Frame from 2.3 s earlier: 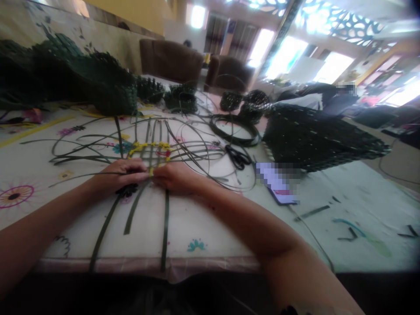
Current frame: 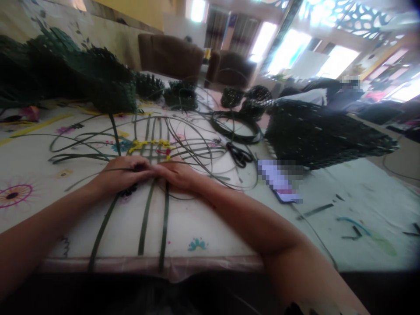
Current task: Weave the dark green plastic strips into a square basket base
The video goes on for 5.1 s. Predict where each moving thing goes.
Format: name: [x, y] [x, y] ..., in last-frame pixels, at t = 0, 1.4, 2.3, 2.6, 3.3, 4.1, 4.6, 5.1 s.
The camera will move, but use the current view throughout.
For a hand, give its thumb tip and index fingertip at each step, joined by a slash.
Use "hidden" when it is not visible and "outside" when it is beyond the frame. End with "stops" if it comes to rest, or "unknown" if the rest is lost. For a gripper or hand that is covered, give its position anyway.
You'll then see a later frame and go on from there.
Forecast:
woven green strip basket base with yellow ties: [150, 155] [150, 155] [149, 156] [149, 157] [145, 157] [139, 162] stops
right hand: [150, 167]/[157, 180] [161, 175]/[162, 182] [164, 173]/[162, 175] [164, 173]/[162, 178] [167, 174]/[163, 177] [159, 189]/[152, 187] [158, 186]/[153, 187] [159, 183]/[152, 180]

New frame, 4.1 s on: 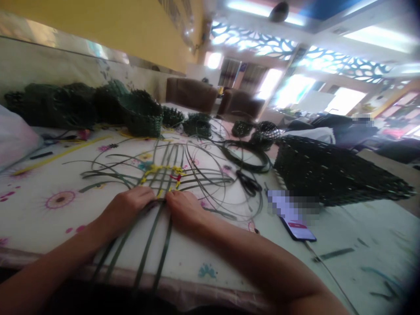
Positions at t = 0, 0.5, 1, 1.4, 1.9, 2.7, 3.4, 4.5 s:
woven green strip basket base with yellow ties: [160, 180] [161, 178] [161, 178] [162, 178] [162, 179] [162, 178] [162, 180] [149, 176]
long thin dark green plastic strand: [206, 176] [204, 175] [203, 175] [204, 175] [204, 175] [204, 173] [203, 173] [209, 157]
left hand: [152, 201]/[156, 203] [165, 198]/[162, 201] [165, 199]/[167, 200] [164, 199]/[165, 201] [163, 199]/[166, 199] [170, 200]/[169, 201] [170, 200]/[166, 202] [157, 193]/[153, 197]
right hand: [173, 207]/[167, 204] [173, 204]/[168, 204] [175, 202]/[169, 198] [173, 196]/[168, 199] [172, 199]/[173, 205] [178, 193]/[169, 197] [179, 201]/[180, 207] [223, 154]/[224, 144]

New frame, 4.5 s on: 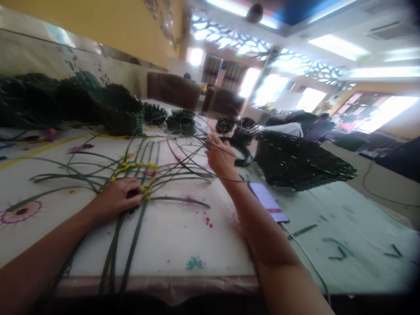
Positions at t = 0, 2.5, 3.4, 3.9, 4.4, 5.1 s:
woven green strip basket base with yellow ties: [131, 178] [112, 179] [95, 169] [87, 172] [92, 173] [96, 176]
long thin dark green plastic strand: [194, 154] hidden hidden hidden [189, 157] [184, 168]
left hand: [142, 195]/[138, 199] [130, 195]/[125, 201] [106, 184]/[107, 186] [101, 191]/[104, 192] [104, 191]/[103, 194] [109, 194]/[105, 199]

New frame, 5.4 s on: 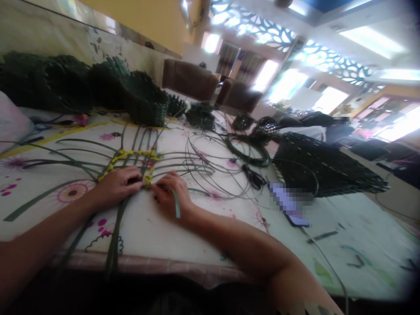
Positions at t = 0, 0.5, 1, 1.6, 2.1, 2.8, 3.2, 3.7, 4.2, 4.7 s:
long thin dark green plastic strand: [213, 164] [213, 164] [213, 164] [212, 165] [212, 168] [212, 172] [211, 176] [213, 169] stops
left hand: [142, 183]/[136, 186] [142, 181]/[134, 186] [141, 181]/[137, 186] [142, 185]/[136, 189] [151, 188]/[147, 185] [150, 189]/[146, 194] [150, 196]/[147, 192] [149, 190]/[143, 194] [147, 189]/[145, 190] unknown
right hand: [149, 187]/[154, 195] [151, 187]/[149, 196] [153, 180]/[155, 185] [156, 165]/[156, 185] unknown

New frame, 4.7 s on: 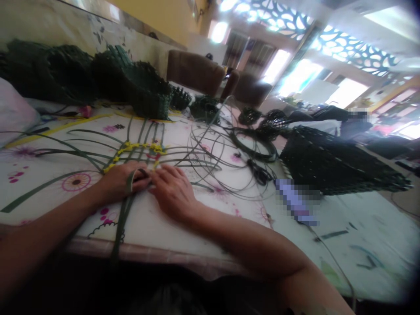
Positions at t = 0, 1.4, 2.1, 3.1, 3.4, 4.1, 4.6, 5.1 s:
woven green strip basket base with yellow ties: [137, 158] [144, 157] [144, 160] [143, 163] stops
long thin dark green plastic strand: [216, 159] [218, 153] [221, 161] [223, 161] [220, 161] [224, 162] [221, 160] [221, 159]
right hand: [151, 185]/[147, 184] [167, 181]/[166, 182] [158, 197]/[165, 190] [166, 186]/[167, 191] [165, 189]/[167, 193] [162, 186]/[165, 191] [168, 183]/[167, 185] [174, 183]/[173, 189]

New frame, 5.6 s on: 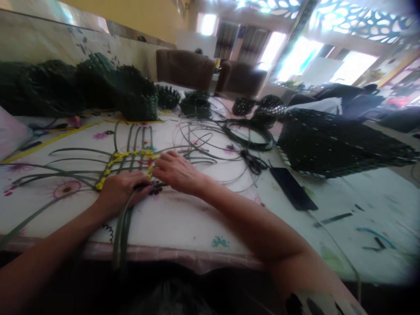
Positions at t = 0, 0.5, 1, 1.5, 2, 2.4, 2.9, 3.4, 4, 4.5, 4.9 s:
left hand: [150, 186]/[148, 187] [150, 184]/[148, 186] [150, 184]/[145, 188] [152, 183]/[150, 180] [152, 183]/[149, 184] [150, 181]/[149, 182] [149, 180]/[146, 175] [147, 181]/[143, 181] [146, 184]/[142, 186] [147, 184]/[143, 184] [146, 186]/[140, 188]
right hand: [153, 175]/[153, 178] [162, 185]/[160, 190] [165, 180]/[160, 181] [155, 175]/[156, 179] [149, 179]/[150, 180] [164, 185]/[163, 172] [177, 178]/[180, 183] [183, 172]/[187, 176] [169, 174]/[170, 178] [149, 186]/[143, 185] [151, 188]/[149, 191]

